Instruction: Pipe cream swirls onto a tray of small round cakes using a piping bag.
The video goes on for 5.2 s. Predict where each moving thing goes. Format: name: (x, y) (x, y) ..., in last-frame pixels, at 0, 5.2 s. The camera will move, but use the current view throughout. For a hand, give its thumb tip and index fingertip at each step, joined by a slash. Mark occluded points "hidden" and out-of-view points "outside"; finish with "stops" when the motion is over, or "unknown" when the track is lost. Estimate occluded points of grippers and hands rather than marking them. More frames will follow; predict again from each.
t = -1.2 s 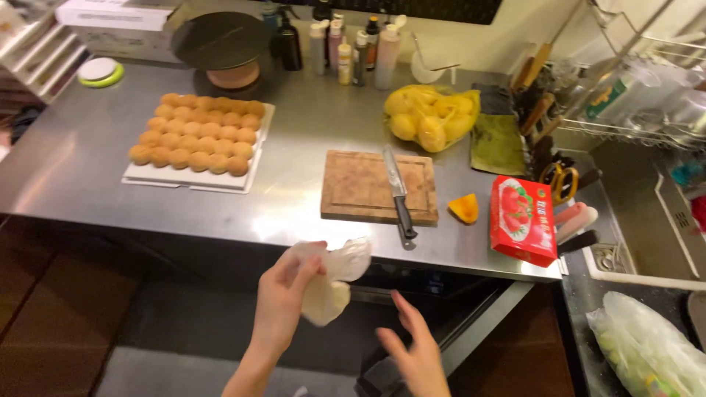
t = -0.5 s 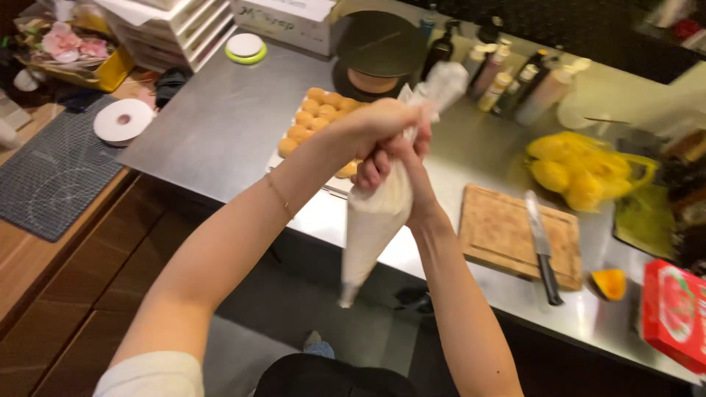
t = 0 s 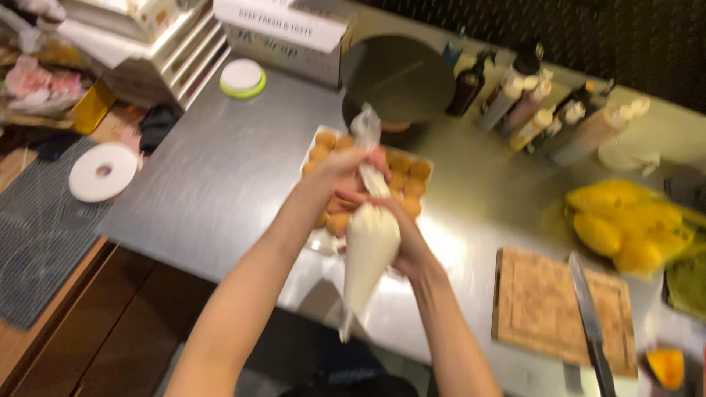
piping bag of white cream: (372, 235) (372, 154)
left hand: (379, 159)/(379, 164) (356, 170)/(379, 174)
right hand: (378, 201)/(346, 193) (373, 133)/(379, 135)

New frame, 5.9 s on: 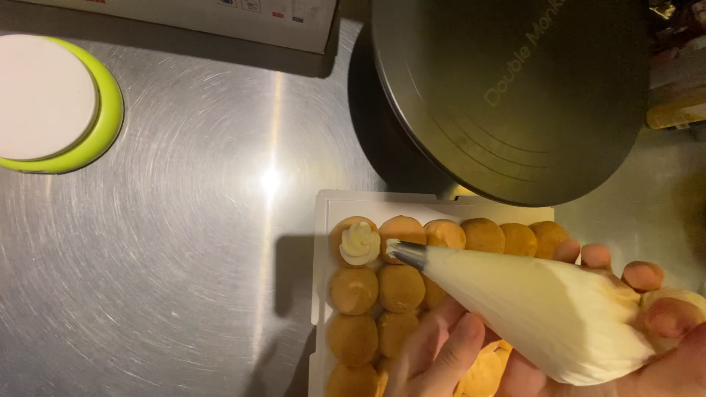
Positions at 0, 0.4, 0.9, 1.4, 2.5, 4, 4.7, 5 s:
piping bag of white cream: (546, 311) (505, 289) (494, 286) (487, 283) (474, 298) (531, 292) (515, 282) (508, 289)
left hand: (475, 335)/(496, 282) (454, 307)/(492, 287) (439, 301)/(484, 290) (434, 298)/(477, 296) (429, 315)/(467, 301) (488, 311)/(519, 289) (471, 304)/(499, 284) (460, 310)/(494, 297)
right hand: (587, 316)/(647, 333) (486, 282)/(634, 267) (615, 270)/(555, 299) (531, 265)/(562, 282) (447, 294)/(571, 272) (546, 278)/(618, 292) (541, 272)/(598, 288) (627, 281)/(587, 313)

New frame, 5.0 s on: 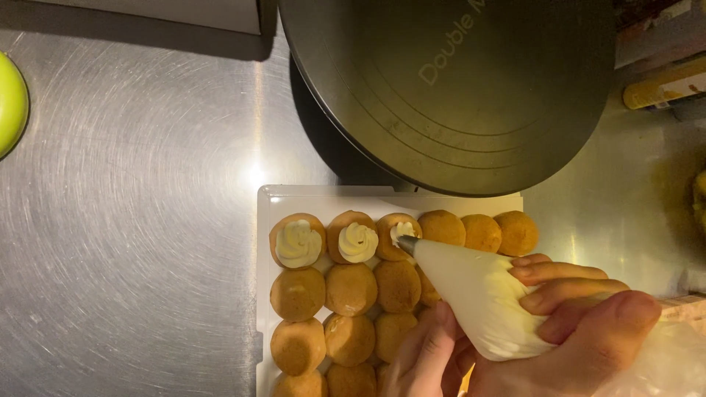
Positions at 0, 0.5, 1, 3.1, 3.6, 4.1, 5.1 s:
piping bag of white cream: (491, 298) (489, 301) (497, 302) (515, 295) (512, 301) (521, 296) (550, 288)
left hand: (442, 319)/(479, 304) (446, 324)/(484, 307) (455, 321)/(493, 295) unknown
right hand: (617, 294)/(574, 328) (560, 290)/(558, 318) (603, 297)/(574, 326) (678, 298)/(601, 332) (651, 302)/(587, 328) (659, 297)/(614, 326) outside/(623, 310)

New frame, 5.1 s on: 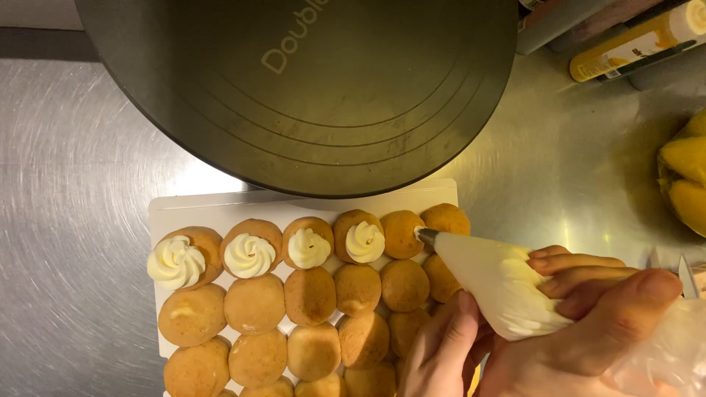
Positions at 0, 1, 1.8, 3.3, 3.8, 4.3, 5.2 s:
piping bag of white cream: (505, 285) (493, 298) (503, 299) (542, 295) (527, 303) (544, 303) (553, 365)
left hand: (466, 306)/(501, 285) (456, 322)/(498, 306) (468, 322)/(505, 305) (508, 316)/(548, 300) (500, 327)/(541, 309) (510, 326)/(552, 313) outside/(520, 331)
right hand: (670, 300)/(578, 307) (657, 304)/(588, 317) (664, 316)/(594, 329) (610, 291)/(635, 326) (700, 331)/(612, 339) outside/(628, 332) outside

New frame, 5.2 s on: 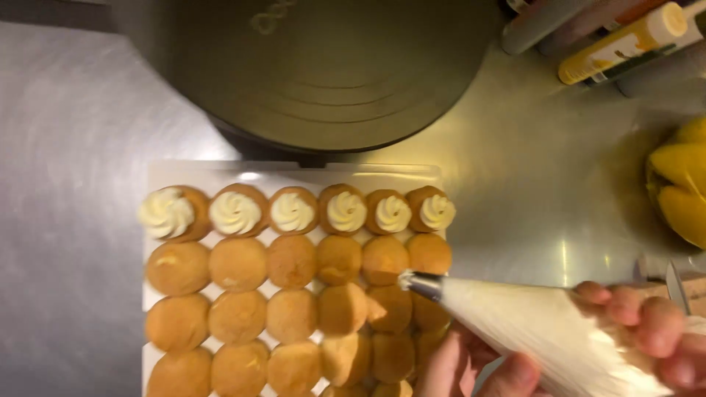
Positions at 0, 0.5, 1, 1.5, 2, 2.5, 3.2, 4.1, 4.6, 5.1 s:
piping bag of white cream: (546, 331) (334, 342) (246, 352) (231, 345) (233, 355) (266, 358) (309, 363) (294, 341) (290, 353) (313, 352)
left hand: (521, 369)/(517, 303) (300, 346)/(361, 320) (248, 349)/(311, 343) (238, 348)/(304, 333) (231, 357)/(302, 336) (252, 360)/(314, 339) (223, 382)/(312, 318) (279, 348)/(343, 335) (274, 364)/(333, 343) (295, 362)/(348, 343)
right hand: outside/(656, 394) outside outside (169, 366)/outside outside (218, 369)/outside outside (273, 361)/(308, 396) (249, 333)/(291, 395) outside

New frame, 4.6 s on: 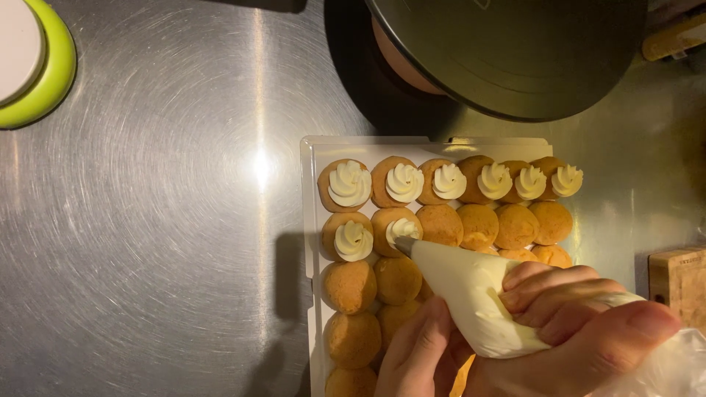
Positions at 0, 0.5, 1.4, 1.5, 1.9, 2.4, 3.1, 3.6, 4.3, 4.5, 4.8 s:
piping bag of white cream: (482, 300) (490, 301) (537, 295) (530, 293) (522, 280) (509, 289) (514, 299) (531, 284) (549, 285) (550, 282) (542, 283)
left hand: (439, 314)/(477, 298) (444, 315)/(480, 299) (497, 303)/(526, 285) (490, 304)/(518, 291) (479, 294)/(513, 287) (467, 302)/(504, 289) (468, 314)/(501, 298) (489, 296)/(520, 280) (507, 297)/(536, 283) (509, 294)/(534, 279) (501, 297)/(529, 283)
right hand: (478, 280)/(573, 313) (655, 313)/(572, 339) (680, 298)/(646, 324) outside/(622, 326) outside/(610, 323) (601, 273)/(613, 305) (508, 289)/(614, 312) (573, 254)/(639, 300) outside/(639, 320) outside/(645, 309) outside/(632, 325)

